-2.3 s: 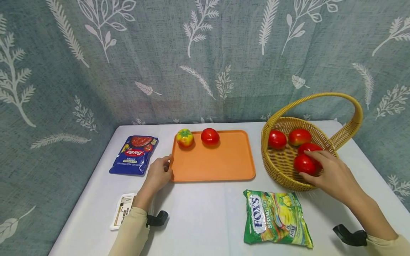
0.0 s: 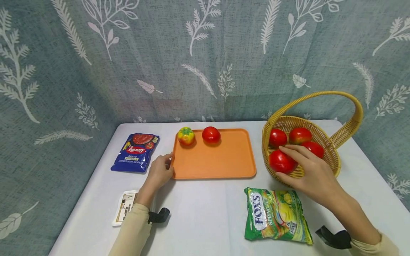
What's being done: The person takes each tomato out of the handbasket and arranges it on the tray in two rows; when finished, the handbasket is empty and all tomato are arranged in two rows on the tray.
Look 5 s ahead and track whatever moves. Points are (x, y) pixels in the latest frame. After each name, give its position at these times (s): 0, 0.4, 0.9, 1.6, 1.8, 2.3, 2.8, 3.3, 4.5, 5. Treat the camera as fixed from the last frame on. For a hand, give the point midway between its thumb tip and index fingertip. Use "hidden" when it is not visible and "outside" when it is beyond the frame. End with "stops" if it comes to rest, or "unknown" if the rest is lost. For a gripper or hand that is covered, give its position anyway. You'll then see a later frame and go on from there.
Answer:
red tomato: (282, 161) (273, 161) (259, 160) (248, 154) (246, 151) (237, 145) (231, 139) (232, 136) stops
right hand: (272, 162) (265, 162) (251, 160) (239, 154) (237, 150) (228, 143) (223, 136) (224, 134) stops

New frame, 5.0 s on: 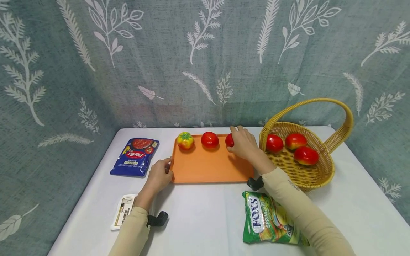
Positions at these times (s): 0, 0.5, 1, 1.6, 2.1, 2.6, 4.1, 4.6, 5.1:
right hand: (223, 138) (226, 147) (228, 155) (238, 166) (250, 166) (266, 164) (296, 156) (298, 153) (297, 151)

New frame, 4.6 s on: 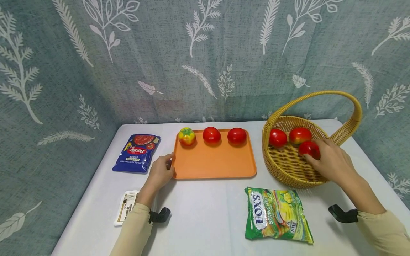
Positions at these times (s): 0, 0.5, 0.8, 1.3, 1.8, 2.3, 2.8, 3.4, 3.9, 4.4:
red tomato: (310, 149) (308, 148) (308, 148) (307, 151) (307, 151) (305, 150) (297, 153) (291, 153) (282, 157) (266, 161)
right hand: (302, 149) (302, 146) (300, 147) (299, 151) (298, 151) (296, 150) (289, 152) (282, 153) (272, 157) (256, 162)

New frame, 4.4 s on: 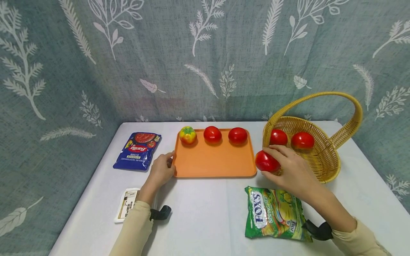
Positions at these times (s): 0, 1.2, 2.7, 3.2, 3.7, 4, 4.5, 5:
red tomato: (268, 161) (241, 158) stops
right hand: (257, 161) (231, 156) (232, 156) (237, 157) (250, 157) (262, 155) (278, 149) (287, 144)

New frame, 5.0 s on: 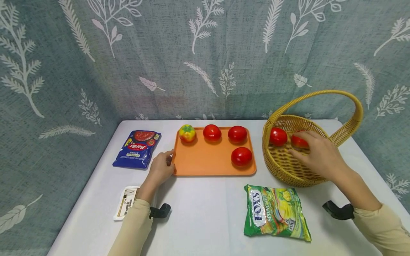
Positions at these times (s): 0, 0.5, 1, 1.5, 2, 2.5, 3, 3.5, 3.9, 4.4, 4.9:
red tomato: (302, 140) (302, 140) (302, 140) (302, 139) (301, 139) (300, 141) (301, 144) (300, 146) (296, 150) (283, 154) (267, 156)
right hand: (286, 143) (294, 141) (295, 140) (294, 139) (292, 138) (291, 141) (291, 143) (291, 146) (287, 151) (274, 156) (258, 158)

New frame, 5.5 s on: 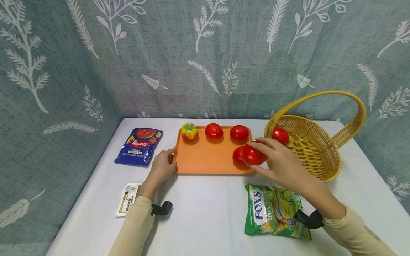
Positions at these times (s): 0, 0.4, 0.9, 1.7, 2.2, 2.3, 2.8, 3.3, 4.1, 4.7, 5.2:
red tomato: (254, 154) (241, 151) (229, 148) (214, 150) stops
right hand: (244, 157) (232, 152) (219, 149) (204, 150) (204, 154) (204, 155) (203, 154) (205, 153) (222, 159) (243, 157) (262, 151)

